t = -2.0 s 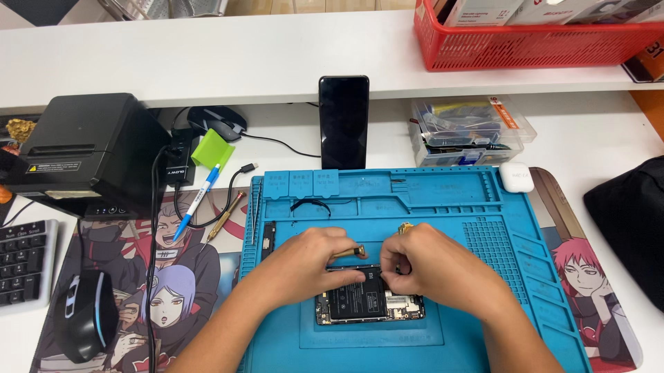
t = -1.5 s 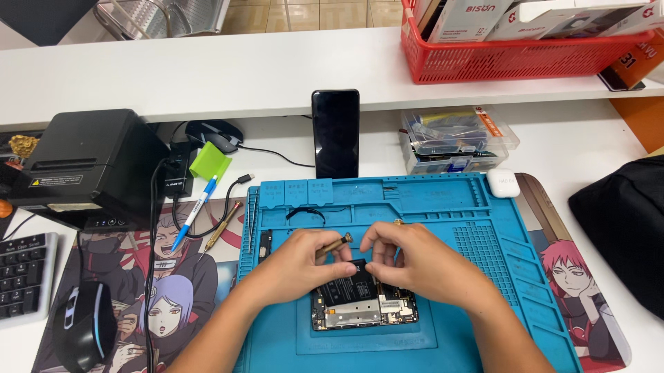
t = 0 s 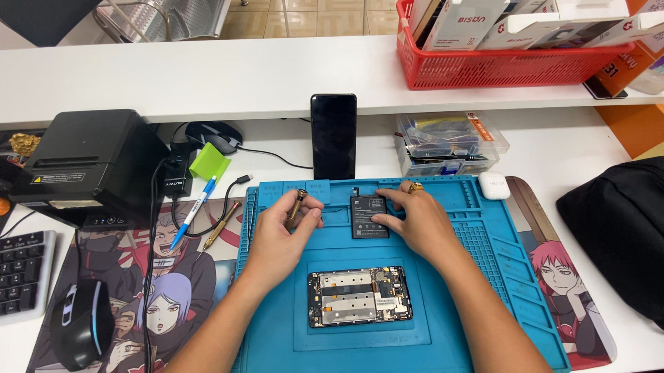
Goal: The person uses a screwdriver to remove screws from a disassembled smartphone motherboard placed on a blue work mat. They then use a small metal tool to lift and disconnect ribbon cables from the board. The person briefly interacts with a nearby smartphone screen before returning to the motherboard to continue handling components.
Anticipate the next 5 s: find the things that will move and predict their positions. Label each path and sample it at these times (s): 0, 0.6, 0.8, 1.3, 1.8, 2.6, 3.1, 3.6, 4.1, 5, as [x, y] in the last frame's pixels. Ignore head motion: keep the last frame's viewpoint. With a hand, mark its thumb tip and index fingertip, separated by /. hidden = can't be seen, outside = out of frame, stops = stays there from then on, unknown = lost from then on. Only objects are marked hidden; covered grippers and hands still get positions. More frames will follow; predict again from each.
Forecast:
brass precision screwdriver: [295, 210] [330, 239] [354, 263] [333, 243] [311, 222] [269, 208] [287, 221] [299, 220] [320, 226] [323, 242]
opened smartphone with exposed motherboard: [360, 296] [360, 296] [362, 295] [364, 295] [343, 250] [350, 250] [364, 288] stops
left hand: [316, 210]/[321, 207] [344, 251]/[338, 252] [364, 303]/[339, 277] [354, 330]/[351, 283] [327, 277]/[304, 247] [283, 192]/[284, 220] [290, 203]/[304, 233] [316, 222]/[317, 221] [328, 239]/[331, 206] [314, 246]/[348, 231]
right hand: [378, 218]/[380, 194] [374, 245]/[378, 196] [368, 237]/[380, 181] [385, 198]/[385, 178] [383, 195]/[357, 203] [347, 235]/[334, 222] [348, 280]/[335, 259] [355, 287]/[340, 261] [351, 324]/[337, 259] [350, 325]/[326, 242]

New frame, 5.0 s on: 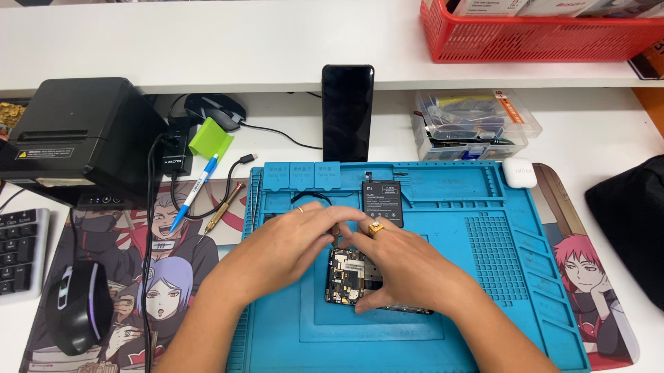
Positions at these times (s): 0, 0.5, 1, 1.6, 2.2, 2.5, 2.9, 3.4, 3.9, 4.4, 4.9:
brass precision screwdriver: [335, 232] [337, 228] [337, 227] [336, 227] [332, 217] [336, 223] [339, 231] [335, 224] [307, 190] [298, 182] [335, 218]
left hand: [324, 236]/[363, 221] [328, 237]/[365, 206] [342, 239]/[363, 205] [338, 244]/[365, 198] [336, 235]/[352, 190] [336, 239]/[359, 199] [324, 237]/[367, 208] [331, 239]/[361, 198] [317, 201]/[308, 201] [306, 190]/[306, 185] [338, 238]/[345, 199]
right hand: [359, 317]/[336, 229] [359, 316]/[342, 229] [359, 315]/[349, 250] [360, 315]/[345, 248] [359, 315]/[342, 249] [360, 315]/[343, 245] [358, 315]/[341, 242] [359, 315]/[338, 248] stops

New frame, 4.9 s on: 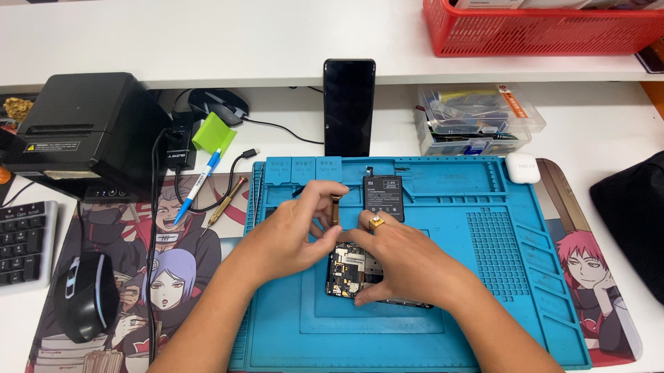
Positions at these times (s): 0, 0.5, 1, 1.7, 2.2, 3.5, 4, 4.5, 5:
brass precision screwdriver: [335, 212] [336, 220] [342, 226] [328, 246] [330, 239] [294, 196] [304, 225] [329, 250] [336, 267]
left hand: [338, 232]/[345, 193] [338, 239]/[348, 204] [339, 243]/[355, 211] [334, 256]/[330, 232] [327, 252]/[336, 219] [302, 199]/[301, 195] [314, 238]/[302, 194] [334, 265]/[338, 227] [335, 270]/[353, 252]
right hand: [358, 309]/[340, 243] [358, 307]/[354, 250] [358, 307]/[352, 247] [357, 308]/[339, 244] [358, 307]/[336, 236] [359, 309]/[345, 241] [360, 309]/[346, 240] [358, 307]/[338, 240] [357, 307]/[340, 248]

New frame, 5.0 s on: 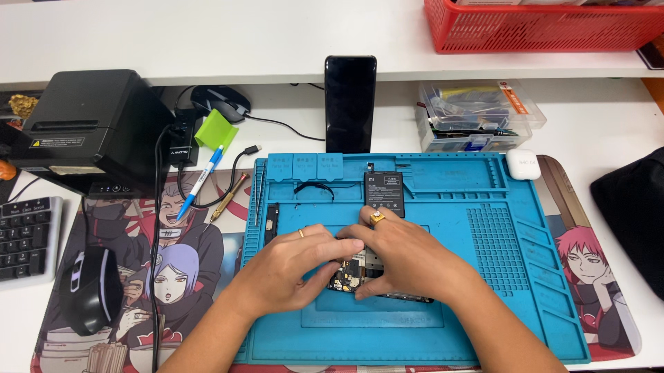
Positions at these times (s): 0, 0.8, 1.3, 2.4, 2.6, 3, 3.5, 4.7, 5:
brass precision screwdriver: [338, 261] [337, 259] [336, 252] [334, 252] [335, 251] [333, 246] [325, 237] [315, 237] [323, 256]
left hand: [337, 264]/[355, 246] [340, 260]/[355, 241] [336, 256]/[356, 231] [336, 255]/[352, 230] [341, 259]/[351, 231] [331, 253]/[349, 223] [333, 252]/[332, 213] [325, 249]/[321, 212] [332, 266]/[337, 237]
right hand: [358, 301]/[343, 244] [358, 301]/[339, 244] [360, 301]/[358, 252] [359, 301]/[352, 243] [359, 301]/[354, 244] [360, 301]/[352, 244] [358, 301]/[337, 239] stops

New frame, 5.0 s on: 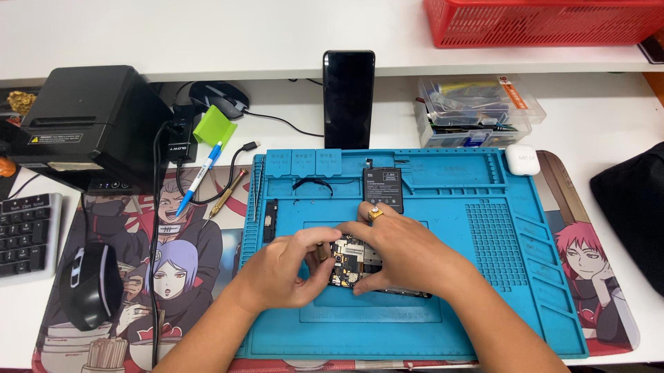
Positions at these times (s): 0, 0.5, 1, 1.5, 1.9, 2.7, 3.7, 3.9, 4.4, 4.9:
brass precision screwdriver: [322, 252] hidden hidden hidden hidden [313, 227] [267, 180] [260, 177] [270, 185] [309, 226]
opened smartphone with exposed motherboard: [371, 264] [371, 264] [371, 264] [371, 264] [371, 264] [371, 264] [372, 279] [370, 278] [381, 271] [381, 271]
left hand: [330, 262]/[335, 233] [336, 272]/[363, 261] [335, 268]/[357, 253] [334, 265]/[355, 252] [338, 268]/[355, 252] [321, 238]/[299, 182] [277, 178]/[277, 177] [265, 175]/[265, 171] [284, 190]/[280, 186] [326, 235]/[321, 229]
right hand: [357, 297]/[341, 237] [356, 296]/[336, 236] [356, 296]/[336, 236] [357, 296]/[337, 235] [357, 295]/[336, 237] [345, 287]/[330, 234] [326, 261]/[327, 254] [327, 254]/[334, 251] [336, 238]/[335, 225] [338, 230]/[337, 212]

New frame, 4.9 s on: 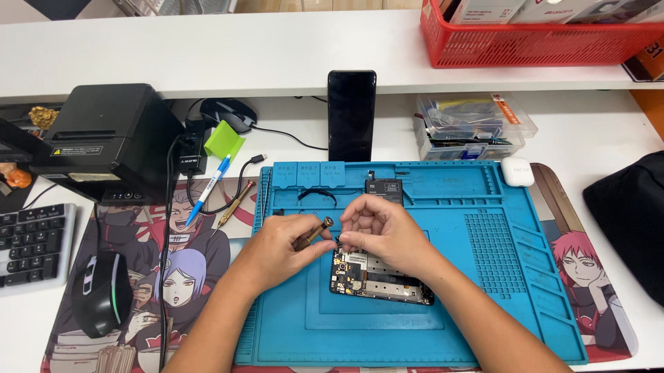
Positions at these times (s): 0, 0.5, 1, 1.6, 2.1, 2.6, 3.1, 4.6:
brass precision screwdriver: [312, 234] [280, 209] [280, 211] [271, 216] [275, 220] [306, 203] [307, 208] [314, 219]
opened smartphone with exposed motherboard: [382, 279] [382, 279] [382, 279] [382, 279] [382, 279] [382, 279] [366, 272] [376, 277]
small narrow black phone bracket: [334, 240] [290, 241] [286, 243] [286, 243] [286, 243] hidden hidden hidden
left hand: [329, 244]/[324, 237] [298, 218]/[298, 201] [289, 219]/[290, 208] [279, 222]/[282, 212] [291, 219]/[293, 219] [320, 198]/[321, 223] [319, 206]/[318, 229] [336, 220]/[330, 220]
right hand: [341, 238]/[339, 221] [353, 219]/[346, 212] [358, 220]/[348, 218] [355, 221]/[347, 219] [369, 209]/[360, 207] [350, 246]/[349, 237] [349, 305]/[337, 242] [353, 250]/[342, 241]

